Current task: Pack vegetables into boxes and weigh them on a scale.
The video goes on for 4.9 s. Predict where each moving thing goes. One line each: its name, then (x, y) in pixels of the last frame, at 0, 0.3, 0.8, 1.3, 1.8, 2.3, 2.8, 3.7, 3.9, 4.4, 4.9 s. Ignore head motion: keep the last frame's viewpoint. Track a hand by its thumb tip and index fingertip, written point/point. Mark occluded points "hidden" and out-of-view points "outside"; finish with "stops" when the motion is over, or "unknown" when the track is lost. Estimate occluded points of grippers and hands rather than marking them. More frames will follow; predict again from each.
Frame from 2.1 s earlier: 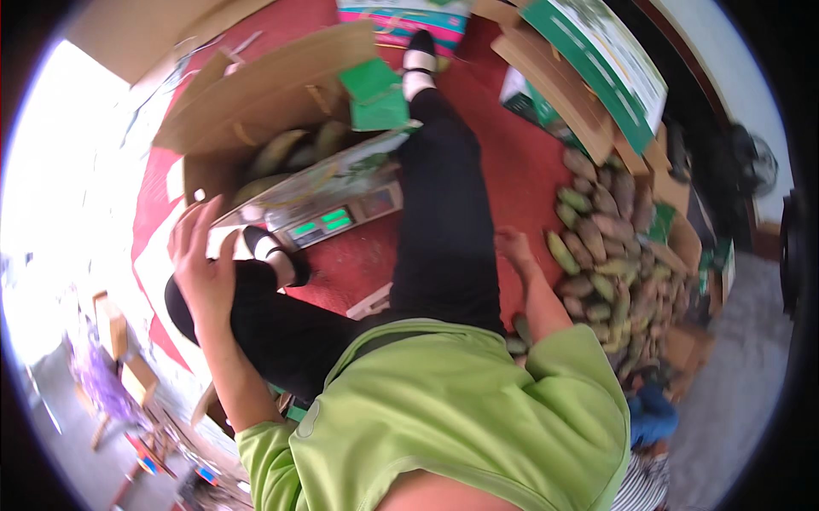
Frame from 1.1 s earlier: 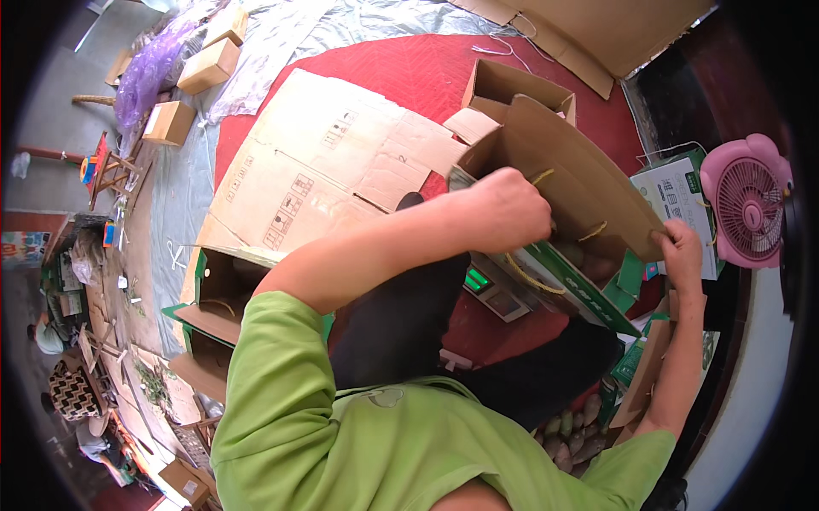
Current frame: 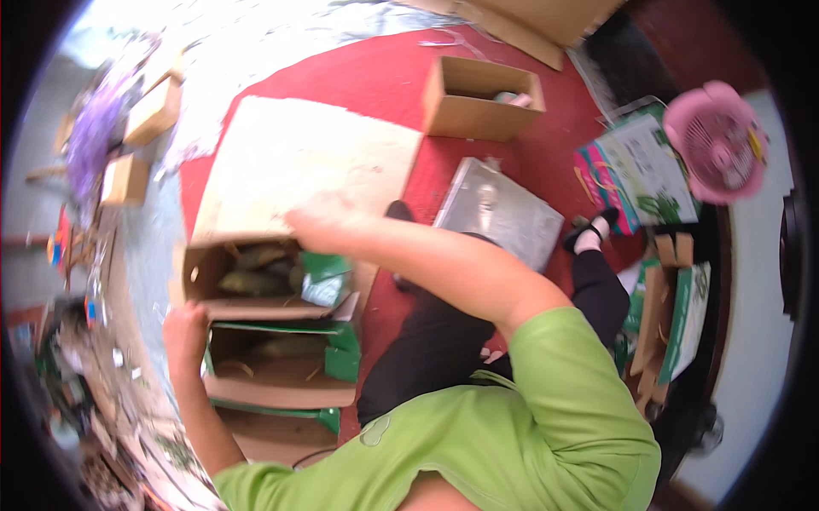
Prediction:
green and white cardboard radish box: (262, 275) (287, 269) (341, 291) stops
green and white cardboard radish box: (668, 319) (668, 319) (668, 319) (675, 315) (677, 311) (674, 265) (589, 238) (592, 237) (582, 232) (581, 236) (572, 229)
left hand: (204, 318)/(198, 323) (230, 298)/(225, 285) (386, 234)/(397, 218) (573, 277)/(583, 270) (552, 260)/(555, 253) (562, 253)/(585, 220) (524, 260)/(533, 252) (516, 245)/(528, 238) (513, 239)/(529, 232) (513, 242)/(524, 235) (507, 233)/(521, 227)
right hand: (308, 233)/(302, 229) (360, 171)/(361, 168) (609, 217)/(603, 217) (670, 328)/(657, 322) (696, 326)/(694, 323) (717, 286)/(711, 277) (631, 207)/(619, 205) (659, 253)/(656, 237) (647, 278)/(644, 267) (629, 278)/(629, 267) (630, 296)/(627, 288)

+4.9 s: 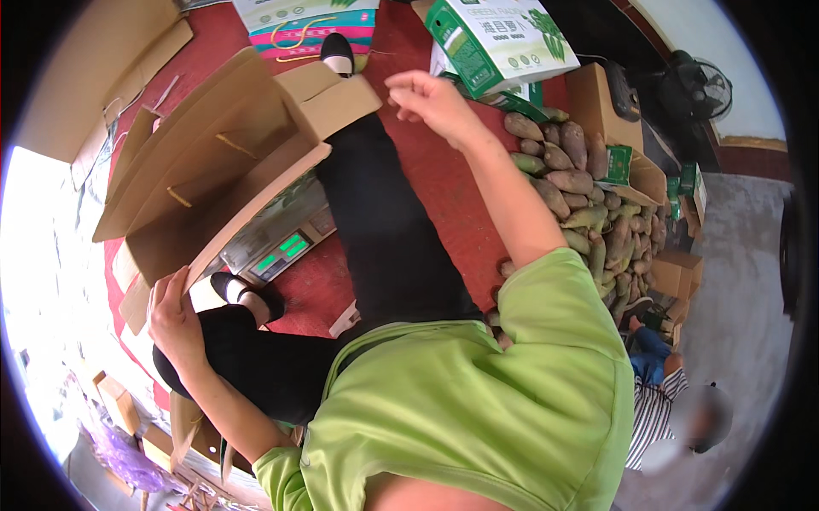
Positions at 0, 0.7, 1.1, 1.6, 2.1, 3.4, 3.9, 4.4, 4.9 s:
green and white cardboard radish box: (224, 179) (221, 171) (229, 186) (230, 190) (223, 196) (228, 194) (236, 174) (235, 190) (231, 192)
green radish: hidden (522, 218) (520, 216) (513, 215) (497, 157) (267, 188) stops
left hand: (180, 290)/(182, 269) (168, 300)/(172, 272) (176, 300)/(177, 273) (182, 298)/(181, 270) (188, 295)/(186, 273) (186, 301)/(187, 274) (180, 300)/(181, 276) (180, 311)/(180, 283) (191, 304)/(187, 279)
right hand: (391, 94)/(387, 88) (503, 216)/(505, 206) (504, 219)/(512, 200) (505, 222)/(509, 208) (507, 149)/(507, 138) (323, 84)/(305, 69) (508, 194)/(514, 182) (539, 216)/(551, 192) (529, 214)/(536, 192)

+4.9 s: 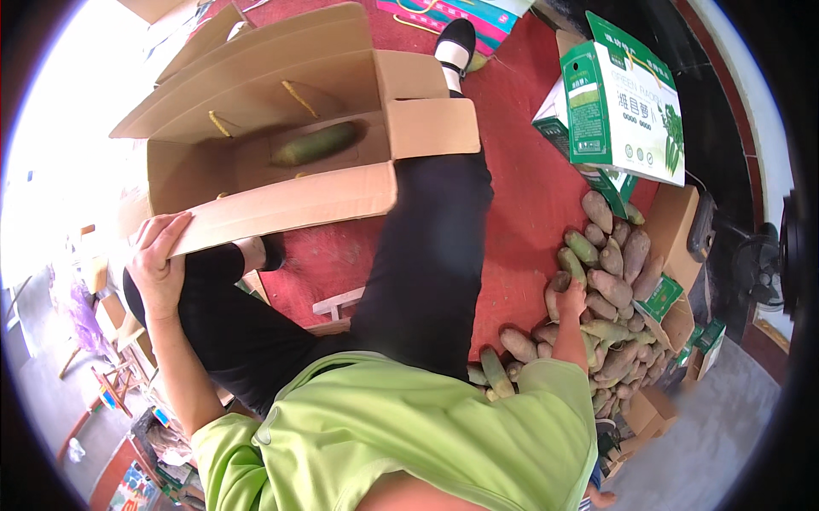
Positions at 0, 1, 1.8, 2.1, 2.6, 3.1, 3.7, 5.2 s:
green and white cardboard radish box: (269, 141) (226, 151) (251, 149) (275, 138) (277, 126) (265, 128) (269, 144) (258, 139)
brownish radish: (563, 282) (257, 118) (263, 147) stops
reddish-brown radish: (553, 303) (553, 303) (553, 303) (553, 300) (554, 297) (554, 294) (544, 302) (343, 155)
right hand: (556, 294)/(574, 277) (263, 149)/(243, 99) (449, 52)/(441, 26) (520, 202)/(524, 191) (547, 279)/(554, 275) (544, 302)/(562, 283) (541, 299)/(548, 291) (313, 122)/(307, 78)

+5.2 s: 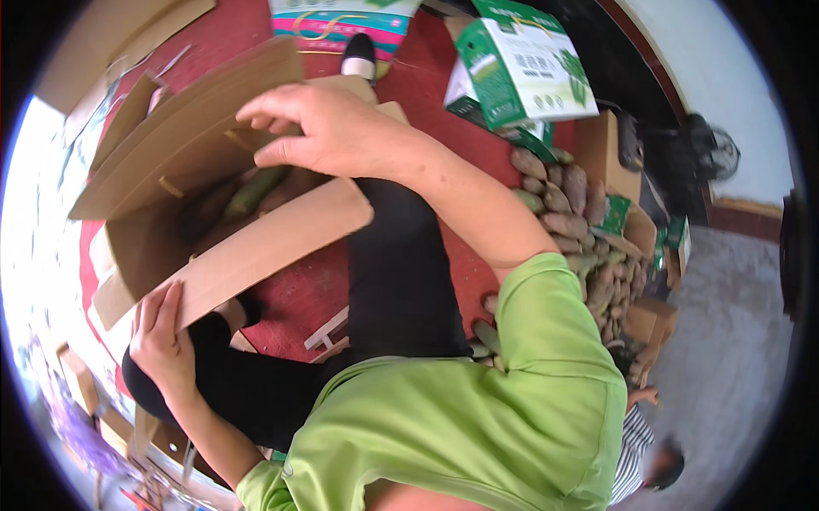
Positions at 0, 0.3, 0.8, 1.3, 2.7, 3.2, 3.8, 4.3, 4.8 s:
green and white cardboard radish box: (218, 192) (237, 177) (228, 182) (219, 192) (228, 201) (222, 201) (211, 205) (210, 202) (235, 181)
light green radish: (527, 201) (527, 201) (527, 225) (531, 229) (517, 256) (482, 209) (307, 80) (274, 164) (274, 164)
right hand: (274, 158)/(257, 120) (448, 131)/(445, 121) (507, 224)/(506, 217) (511, 220)/(510, 212) (507, 251)/(504, 259) (474, 235)/(472, 233) (378, 131)/(343, 60) (299, 149)/(262, 110) (444, 189)/(444, 181)

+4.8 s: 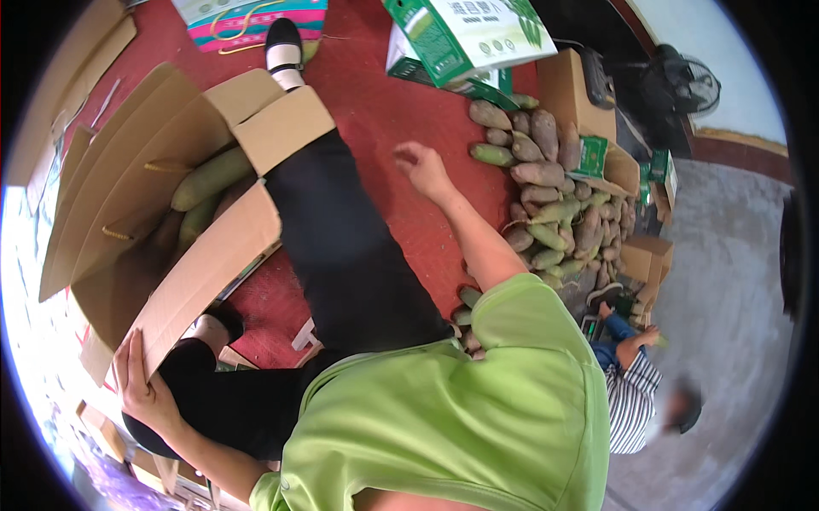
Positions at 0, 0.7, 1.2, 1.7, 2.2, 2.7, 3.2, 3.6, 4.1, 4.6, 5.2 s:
green and white cardboard radish box: (173, 211) (164, 206) (167, 221) (156, 230) (144, 248) (127, 263) (145, 255) (167, 219) (160, 207) (153, 202) (165, 227)
green-brown radish with long root: (558, 211) (558, 211) (561, 213) (572, 198) (471, 80) (117, 283) hidden hidden hidden hidden (182, 252)
left hand: (142, 365)/(135, 332) (133, 359)/(126, 331) (140, 366)/(130, 331) (147, 357)/(139, 328) (152, 346)/(142, 330) (154, 349)/(142, 329) (155, 350)/(144, 327) (142, 359)/(135, 327) (132, 361)/(126, 327) (135, 355)/(127, 327) (148, 361)/(138, 332)
right hand: (397, 161)/(395, 152) (522, 228)/(525, 216) (533, 224)/(532, 226) (562, 186)/(558, 195) (562, 82)/(550, 101) (119, 235)/(143, 237) (213, 128)/(193, 119) (417, 175)/(413, 169) (469, 256)/(467, 253) (477, 267)/(478, 258) (477, 273)/(477, 257)

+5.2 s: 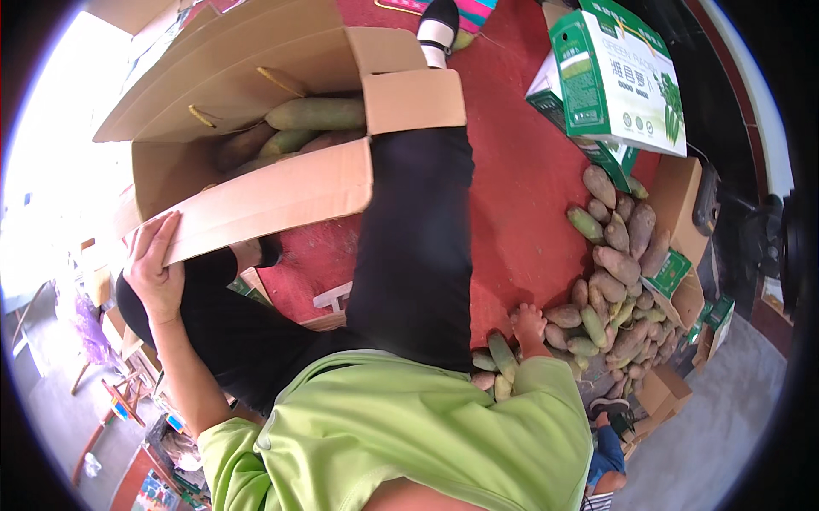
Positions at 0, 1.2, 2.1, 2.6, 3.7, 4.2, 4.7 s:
green and white cardboard radish box: (250, 134) (212, 145) (257, 129) (243, 122) (256, 127) (237, 147) (235, 144)
pinkish-brown radish: (525, 319) (246, 83) (249, 139) stops
dark green radish with pale tip: (503, 356) (503, 356) (503, 356) (501, 352) (492, 315) (538, 238) (234, 112)
left hand: (170, 246)/(174, 215) (182, 240)/(183, 210) (167, 229)/(175, 201) (164, 228)/(170, 202) (171, 240)/(178, 206) (171, 247)/(177, 216) (172, 227)/(180, 206)
right hand: (515, 325)/(523, 309) (243, 76)/(262, 15) (542, 280)/(540, 272) (498, 342)/(516, 324) (485, 315)/(505, 299) (587, 171)/(644, 150) (315, 51)/outside

